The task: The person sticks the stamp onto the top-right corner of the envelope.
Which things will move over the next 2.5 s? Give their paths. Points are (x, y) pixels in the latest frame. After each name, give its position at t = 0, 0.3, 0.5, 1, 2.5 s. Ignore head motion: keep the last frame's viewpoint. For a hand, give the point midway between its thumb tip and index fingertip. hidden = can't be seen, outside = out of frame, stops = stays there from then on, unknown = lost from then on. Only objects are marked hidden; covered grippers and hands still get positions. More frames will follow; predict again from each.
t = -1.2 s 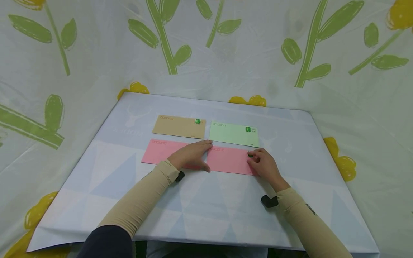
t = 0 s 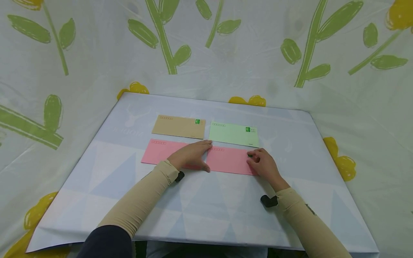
right hand: (246, 158) (247, 158) (247, 158) (247, 157) (253, 149)

